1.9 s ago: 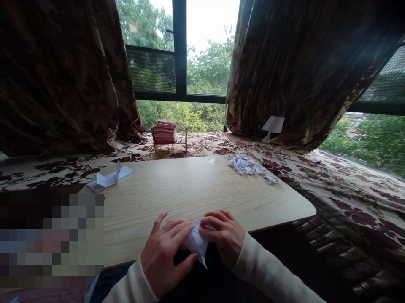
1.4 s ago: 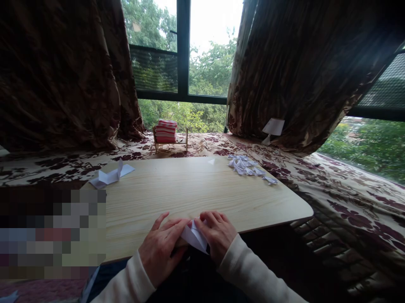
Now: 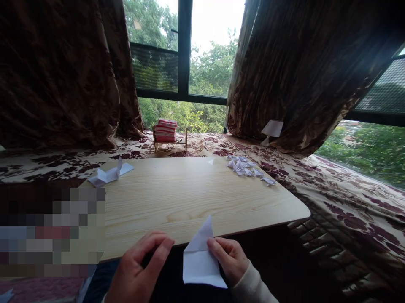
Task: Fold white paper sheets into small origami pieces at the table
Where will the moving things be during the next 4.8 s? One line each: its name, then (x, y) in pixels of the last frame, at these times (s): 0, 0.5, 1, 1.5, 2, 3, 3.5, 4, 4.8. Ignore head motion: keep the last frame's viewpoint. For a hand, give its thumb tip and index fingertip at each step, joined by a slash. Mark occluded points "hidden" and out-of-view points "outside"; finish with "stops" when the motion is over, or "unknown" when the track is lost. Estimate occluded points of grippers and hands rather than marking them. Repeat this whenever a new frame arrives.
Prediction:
creased white origami paper: (201, 257) (190, 269) (190, 273) (189, 271) (189, 270) (191, 271) (192, 272) (192, 269) (193, 266)
left hand: (174, 247)/(180, 244) (185, 241)/(180, 257) (184, 240)/(182, 256) (185, 240)/(185, 254) (185, 241)/(183, 253) (186, 244)/(190, 257) (186, 244)/(192, 253) (182, 248)/(189, 266) (184, 248)/(193, 257)
right hand: (207, 240)/(213, 261) (199, 254)/(196, 264) (200, 255)/(197, 268) (198, 256)/(196, 269) (198, 247)/(196, 262) (195, 241)/(195, 257) (194, 242)/(193, 254) (196, 240)/(197, 252) (202, 235)/(199, 229)

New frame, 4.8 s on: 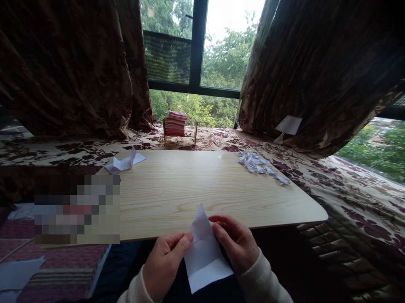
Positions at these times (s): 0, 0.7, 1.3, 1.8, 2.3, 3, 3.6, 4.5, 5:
creased white origami paper: (204, 253) (205, 253) (204, 252) (210, 262) (208, 264) (193, 254) (184, 219) (178, 223) (177, 223)
left hand: (197, 236)/(204, 245) (198, 238)/(205, 245) (196, 235)/(201, 248) (202, 239)/(200, 259) (198, 243)/(191, 266) (192, 226)/(185, 245) (179, 198)/(175, 208) stops
right hand: (214, 226)/(210, 220) (211, 227)/(211, 235) (209, 229)/(210, 235) (205, 229)/(201, 228) (200, 222)/(200, 229) (213, 196)/(211, 200) (184, 197)/(185, 198) (186, 201)/(177, 201) (185, 205)/(172, 202)

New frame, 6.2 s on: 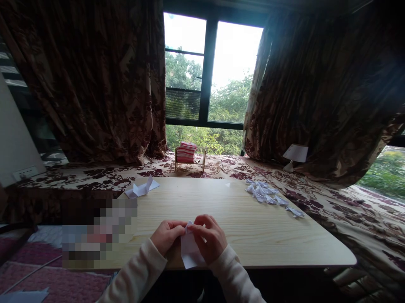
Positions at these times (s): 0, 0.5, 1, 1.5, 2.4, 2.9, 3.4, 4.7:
creased white origami paper: (190, 248) (194, 245) (195, 247) (194, 252) (197, 252) (200, 244) (199, 239) (198, 246)
left hand: (188, 232)/(196, 227) (188, 231)/(196, 225) (189, 234)/(197, 227) (193, 221)/(191, 235) (195, 228)/(196, 235) (196, 230)/(196, 236) (194, 229)/(193, 232) (198, 224)/(195, 229)
right hand: (197, 234)/(186, 229) (199, 224)/(197, 233) (197, 227)/(198, 235) (196, 230)/(196, 238) (198, 229)/(197, 237) (201, 223)/(199, 225) (203, 223)/(201, 224) (201, 226)/(200, 231)

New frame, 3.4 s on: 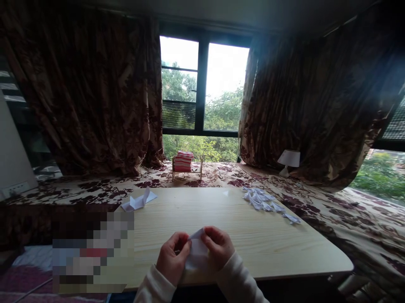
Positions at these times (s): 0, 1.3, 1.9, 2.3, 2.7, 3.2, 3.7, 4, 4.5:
creased white origami paper: (197, 251) (196, 259) (192, 248) (204, 253) (203, 250) (202, 226) (198, 228) (197, 228) (203, 239)
left hand: (192, 241)/(190, 244) (195, 235)/(192, 241) (187, 229)/(185, 234) (197, 240)/(193, 247) (195, 237)/(193, 243) (196, 235)/(193, 239) (198, 236)/(196, 242) (196, 234)/(193, 246) (198, 238)/(194, 252)
right hand: (200, 234)/(198, 235) (198, 237)/(198, 243) (207, 225)/(204, 231) (202, 233)/(202, 239) (205, 230)/(205, 236) (206, 228)/(205, 238) (201, 236)/(198, 236) (202, 233)/(203, 244) (206, 235)/(206, 239)

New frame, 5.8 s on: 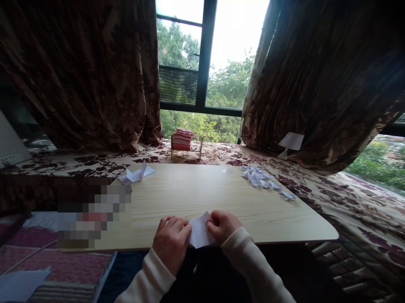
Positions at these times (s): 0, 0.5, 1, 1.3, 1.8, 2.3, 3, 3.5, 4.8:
left hand: (190, 229)/(193, 232) (190, 238)/(199, 231) (190, 238)/(198, 231) (189, 237)/(197, 232) (189, 237)/(196, 232) (189, 237)/(196, 232) (193, 241)/(198, 229) (194, 244)/(198, 229) (190, 246)/(198, 229)
right hand: (208, 220)/(209, 225) (204, 222)/(199, 223) (198, 233)/(194, 236) (198, 236)/(195, 237) (198, 236)/(193, 237) (197, 237)/(190, 236) (197, 235)/(194, 238) (200, 239)/(196, 238) (207, 239)/(200, 238)

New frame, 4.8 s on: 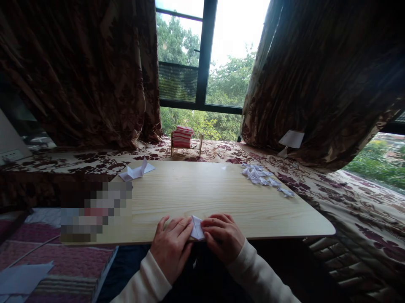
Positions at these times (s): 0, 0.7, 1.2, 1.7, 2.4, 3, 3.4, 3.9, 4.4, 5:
creased white origami paper: (197, 229) (198, 230) (201, 231) (202, 230) (199, 232) (202, 229) (206, 225) (205, 228) (203, 231) (201, 230)
left hand: (190, 240)/(198, 224) (193, 241)/(201, 229) (192, 242)/(197, 232) (201, 245)/(202, 227) (194, 235)/(197, 223) (198, 247)/(203, 228) (201, 247)/(207, 230) (198, 247)/(207, 230) (202, 248)/(207, 229) (198, 250)/(204, 232)
right hand: (207, 234)/(200, 233) (208, 233)/(200, 232) (219, 237)/(213, 239) (214, 233)/(204, 225) (205, 242)/(201, 232) (213, 230)/(209, 226) (215, 210)/(210, 202) (207, 217)/(206, 211) (206, 217)/(203, 219) (201, 224)/(198, 228)

